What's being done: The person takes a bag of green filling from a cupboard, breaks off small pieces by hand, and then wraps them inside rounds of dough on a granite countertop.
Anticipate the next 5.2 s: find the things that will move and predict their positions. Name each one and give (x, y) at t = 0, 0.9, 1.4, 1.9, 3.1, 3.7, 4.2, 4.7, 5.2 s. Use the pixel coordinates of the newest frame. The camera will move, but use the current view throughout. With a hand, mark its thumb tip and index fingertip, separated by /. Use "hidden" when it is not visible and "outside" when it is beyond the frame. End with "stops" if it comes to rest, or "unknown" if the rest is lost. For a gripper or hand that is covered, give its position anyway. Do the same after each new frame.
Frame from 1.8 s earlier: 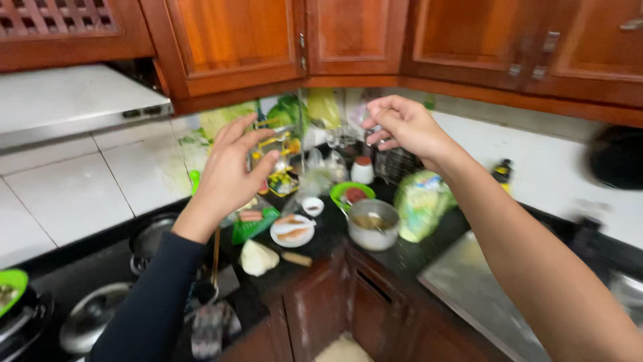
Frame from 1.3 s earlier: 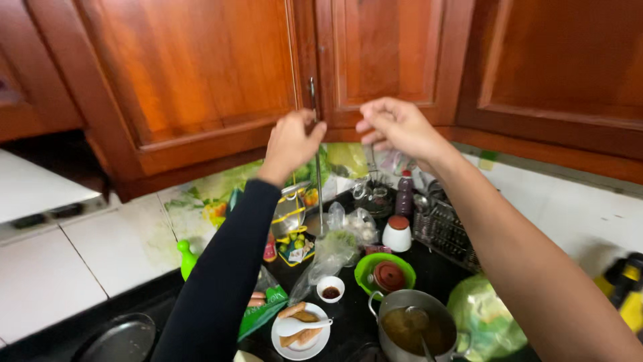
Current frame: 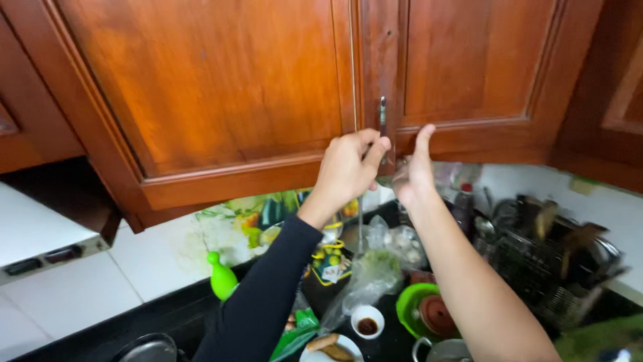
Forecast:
wide wooden cupboard door with metal handle: (221, 85) (254, 100) (262, 73) (235, 92) (235, 92) (235, 92) hidden hidden hidden
narrow wooden cupboard door: (480, 65) outside outside outside outside hidden hidden hidden hidden
clear bag of green filling: hidden (505, 95) (505, 95) (502, 76) (503, 166) outside outside hidden hidden
left hand: (386, 140)/(382, 155) (402, 162)/(401, 171) (389, 134)/(378, 105) (413, 139)/(413, 117) (400, 175)/(436, 167) outside/(191, 353) unknown
right hand: (430, 130)/(390, 142) outside/(625, 253) (490, 144)/(500, 134) (488, 98)/(534, 80) (533, 222)/(573, 216) outside/(287, 354) outside unknown

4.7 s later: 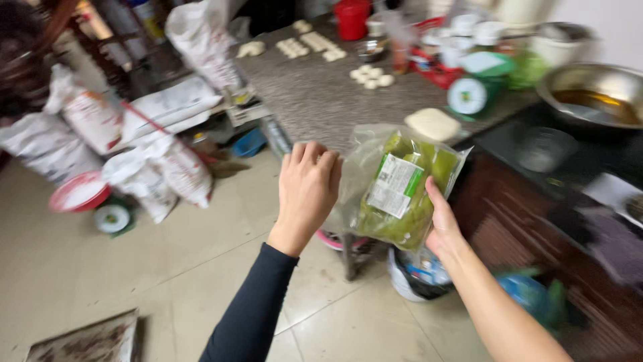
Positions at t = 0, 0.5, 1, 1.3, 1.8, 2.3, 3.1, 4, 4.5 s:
clear bag of green filling: (402, 188) (262, 76) (252, 28) (278, 42) (292, 57) (300, 54) (299, 48) (300, 51) (312, 72)
left hand: (340, 162)/(335, 160) (231, 83)/(225, 75) (224, 55)/(230, 56) (266, 67)/(272, 62) (291, 63)/(294, 66) (284, 65)/(295, 67) (303, 65)/(306, 70) (308, 71)/(309, 73) (294, 56)/(301, 52)
right hand: (430, 179)/(410, 180) (303, 93)/(297, 98) (280, 60)/(289, 53) (322, 85)/(312, 65) (326, 94)/(330, 96) (327, 69)/(337, 79) (340, 61)/(334, 73) (340, 61)/(332, 76) (354, 70)/(350, 87)

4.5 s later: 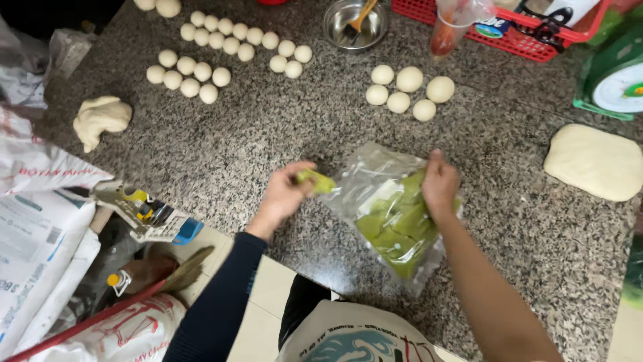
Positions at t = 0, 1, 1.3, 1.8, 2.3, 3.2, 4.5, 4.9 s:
clear bag of green filling: (394, 216) (431, 214) stops
lump of green filling: (315, 181) (324, 161) (348, 169) (349, 176) (332, 164) (309, 152) (330, 159) (332, 159)
left hand: (313, 183)/(317, 165) (297, 139)/(326, 142) (343, 166)/(346, 146) (350, 182)/(349, 164) (333, 175)/(333, 155) (304, 167)/(297, 138) (264, 134)/(276, 133) (249, 119)/(262, 149)
right hand: (435, 151)/(430, 172) (343, 149)/(317, 152) (356, 133)/(340, 153) (358, 127)/(332, 173) (344, 127)/(337, 170) (327, 119)/(314, 155) (313, 133)/(315, 144) (320, 133)/(326, 154)

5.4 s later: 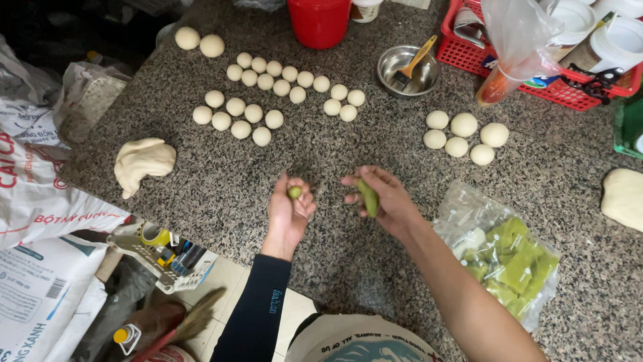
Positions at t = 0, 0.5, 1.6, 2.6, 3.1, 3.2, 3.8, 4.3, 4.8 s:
lump of green filling: (369, 197) (375, 200) (370, 191) (359, 195) (355, 187) (350, 189) (371, 180) (362, 188) (365, 184)
small green filling ball: (294, 192) (296, 192) (292, 177) (280, 179) stops
small green filling ball: hidden hidden hidden hidden hidden hidden (285, 166) (295, 180) hidden
left hand: (283, 172)/(296, 186) (288, 176)/(306, 179) (293, 178)/(293, 169) (363, 210)/(356, 184) (354, 195)/(351, 180) (351, 191)/(346, 182) (277, 156)/(294, 157) (289, 159)/(304, 168) (278, 156)/(292, 186)
right hand: (365, 168)/(355, 174) (367, 161)/(367, 191) (378, 171)/(352, 188) (367, 169)/(354, 195) (362, 167)/(351, 179) (356, 173)/(349, 176) (375, 162)/(366, 165) (365, 167)/(348, 171) (368, 159)/(351, 175)

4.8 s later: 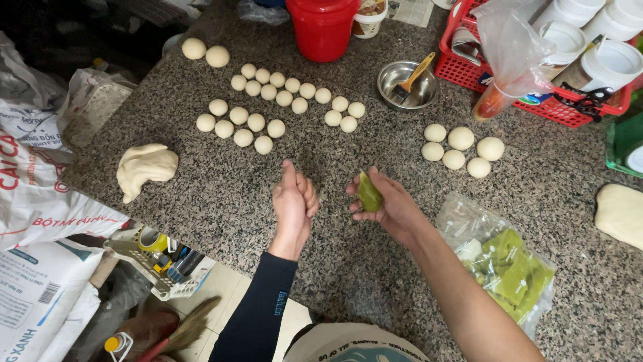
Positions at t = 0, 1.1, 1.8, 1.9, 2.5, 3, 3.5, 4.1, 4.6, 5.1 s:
lump of green filling: (369, 193) (375, 203) (373, 203) (371, 206) (375, 212) (367, 208) (364, 208) (357, 213) (379, 217) (376, 205)
small green filling ball: hidden (274, 207) (270, 202) (268, 203) (256, 210) (265, 206) (274, 202) stops
left hand: (284, 162)/(296, 191) (261, 187)/(276, 192) (254, 182)/(269, 197) (253, 178)/(265, 202) (243, 193)/(259, 208) (266, 188)/(274, 200) (281, 204)/(274, 182) (362, 215)/(359, 206) (380, 222)/(372, 216) (368, 207)/(362, 203)
right hand: (372, 168)/(355, 183) (369, 178)/(358, 179) (368, 171)/(359, 187) (367, 176)/(358, 192) (379, 180)/(363, 198) (373, 185)/(352, 201) (362, 188)/(346, 190) (361, 182)/(341, 190) (366, 179)/(367, 213) (378, 175)/(362, 174)

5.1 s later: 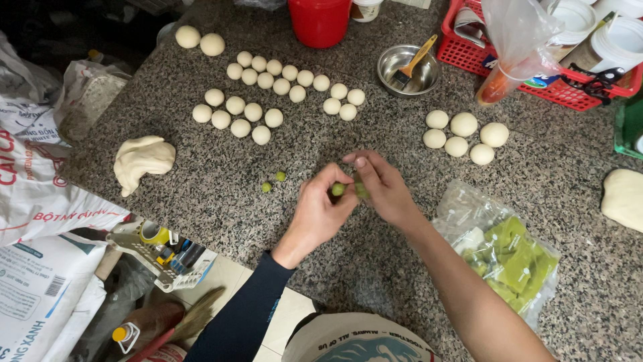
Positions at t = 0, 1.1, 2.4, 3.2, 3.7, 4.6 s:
lump of green filling: (361, 189) (360, 188) (364, 199) (357, 201) (339, 193) (355, 192)
small green filling ball: (338, 189) hidden hidden (245, 177) (254, 175) (254, 175)
left hand: (353, 192)/(346, 189) (268, 158)/(280, 189) (226, 186)/(245, 211) (254, 176)/(248, 166) (320, 201)/(316, 176) (355, 207)/(349, 188)
right hand: (360, 160)/(345, 160) (347, 162)/(356, 187) (358, 163)/(362, 193) (354, 175)/(352, 201) (347, 175)/(330, 185) (355, 160)/(363, 199)

